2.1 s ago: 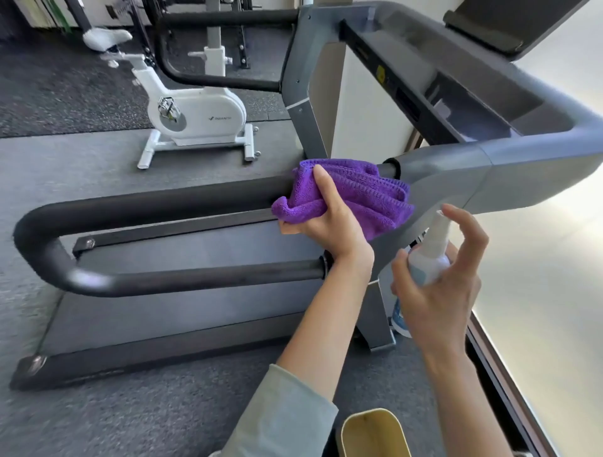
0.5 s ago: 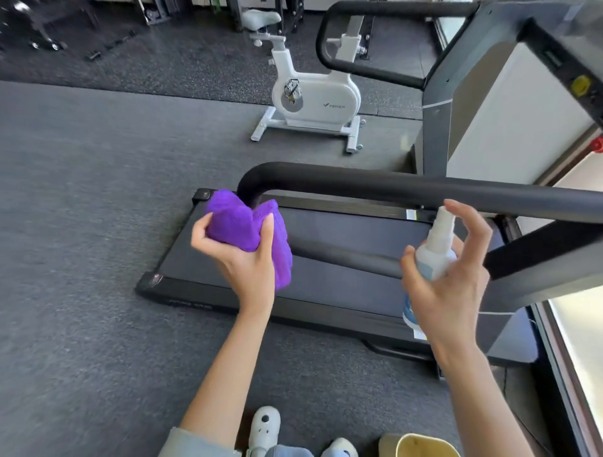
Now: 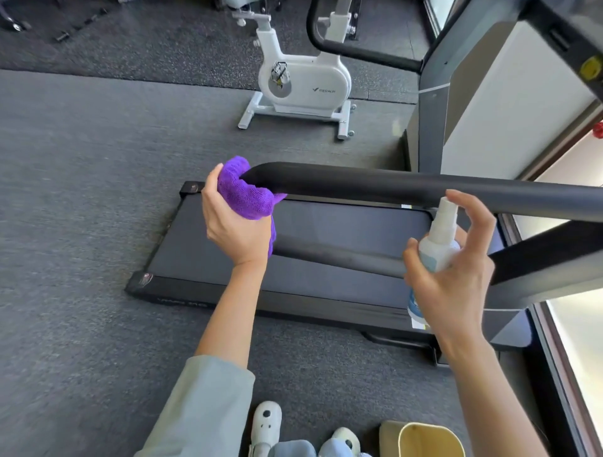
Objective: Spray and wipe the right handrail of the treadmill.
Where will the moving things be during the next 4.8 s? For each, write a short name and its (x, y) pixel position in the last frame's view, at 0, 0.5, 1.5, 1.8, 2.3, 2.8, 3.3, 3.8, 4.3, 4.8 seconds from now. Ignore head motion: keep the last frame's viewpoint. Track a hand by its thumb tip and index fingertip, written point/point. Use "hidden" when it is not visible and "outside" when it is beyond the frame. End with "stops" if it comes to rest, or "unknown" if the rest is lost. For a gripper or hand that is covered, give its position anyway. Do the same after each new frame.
purple microfiber towel: (247, 198) (252, 227) (403, 270) (450, 282) (386, 296) (388, 273) (414, 268) (358, 260) (391, 266) (289, 245)
white disinfectant spray bottle: (434, 261) (437, 278) (547, 326) (573, 333) (544, 337) (575, 355) (559, 353) (549, 340) (508, 323) (422, 309)
left hand: (266, 192)/(220, 167) (262, 216)/(216, 211) (394, 243)/(365, 269) (454, 254)/(416, 278) (397, 267)/(359, 278) (450, 296)/(429, 249) (475, 260)/(455, 259) (418, 267)/(405, 253) (443, 270)/(425, 256) (330, 281)/(324, 231)
right hand: (411, 244)/(451, 201) (413, 262)/(452, 225) (516, 308)/(566, 276) (535, 313)/(596, 284) (515, 314)/(572, 285) (543, 330)/outside (527, 328)/(589, 300) (519, 316)/(580, 289) (478, 303)/(528, 271) (404, 292)/(436, 259)

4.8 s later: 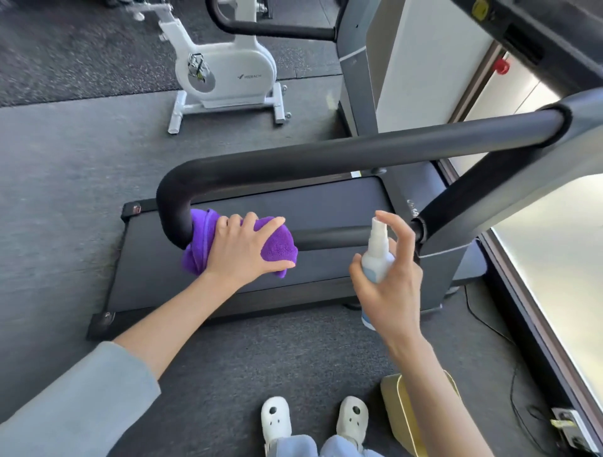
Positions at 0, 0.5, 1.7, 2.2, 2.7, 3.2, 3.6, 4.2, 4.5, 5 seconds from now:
purple microfiber towel: (240, 243) (297, 238) (231, 241) (226, 262) (197, 197) (226, 177) (355, 153) (447, 139) (328, 160) (172, 203)
white disinfectant spray bottle: (376, 270) (432, 261) (400, 285) (400, 285) (391, 273) (400, 244) (479, 241) (535, 241) (486, 244) (346, 249)
left hand: (290, 268)/(274, 220) (351, 256)/(336, 213) (250, 249)/(263, 215) (262, 264)/(254, 228) (270, 191)/(204, 126) (324, 184)/(286, 123) (441, 164)/(410, 110) (513, 156)/(509, 97) (393, 175)/(397, 112) (219, 201)/(168, 142)
right hand: (358, 260)/(377, 220) (412, 251)/(437, 211) (377, 271)/(401, 230) (372, 271)/(397, 227) (362, 261)/(384, 216) (375, 234)/(400, 188) (449, 225)/(497, 182) (505, 226)/(561, 180) (458, 227)/(509, 177) (324, 233)/(347, 184)

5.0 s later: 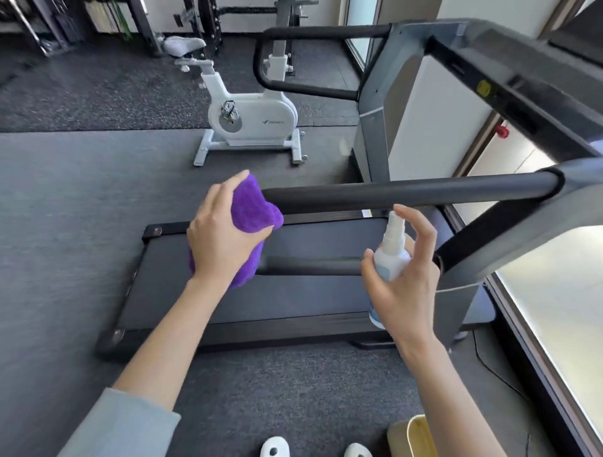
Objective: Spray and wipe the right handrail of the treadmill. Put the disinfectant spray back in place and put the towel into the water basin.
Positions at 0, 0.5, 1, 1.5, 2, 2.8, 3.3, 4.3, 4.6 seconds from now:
purple microfiber towel: (241, 221) (239, 247) (279, 268) (364, 269) (425, 268) (444, 290) (569, 197) outside outside
white disinfectant spray bottle: (389, 267) (373, 287) (389, 286) (473, 282) (504, 299) (557, 291) outside outside outside
left hand: (277, 223)/(247, 174) (255, 230)/(208, 218) (271, 242)/(227, 271) (350, 246)/(324, 278) (424, 250)/(401, 276) (476, 264)/(434, 244) outside/(585, 136) outside outside
right hand: (368, 254)/(394, 215) (355, 274)/(376, 237) (371, 277)/(389, 240) (449, 273)/(475, 238) (477, 288)/(505, 257) (532, 281)/(569, 240) outside outside outside

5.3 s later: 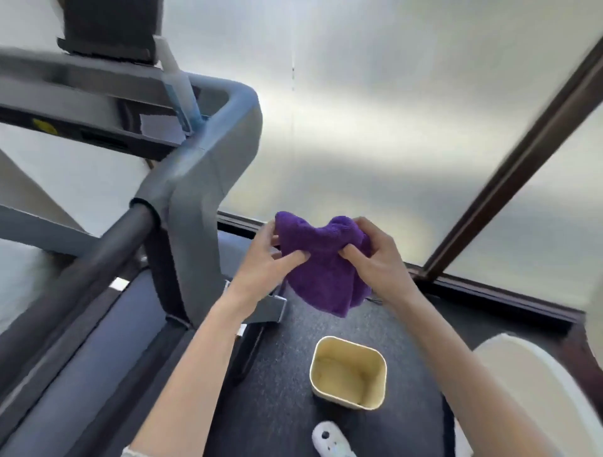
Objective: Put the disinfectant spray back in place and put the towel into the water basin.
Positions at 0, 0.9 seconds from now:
purple microfiber towel: (325, 262) (364, 352)
left hand: (307, 256)/(297, 225) (354, 348)/(352, 340)
right hand: (341, 250)/(332, 237) (382, 357)/(380, 347)

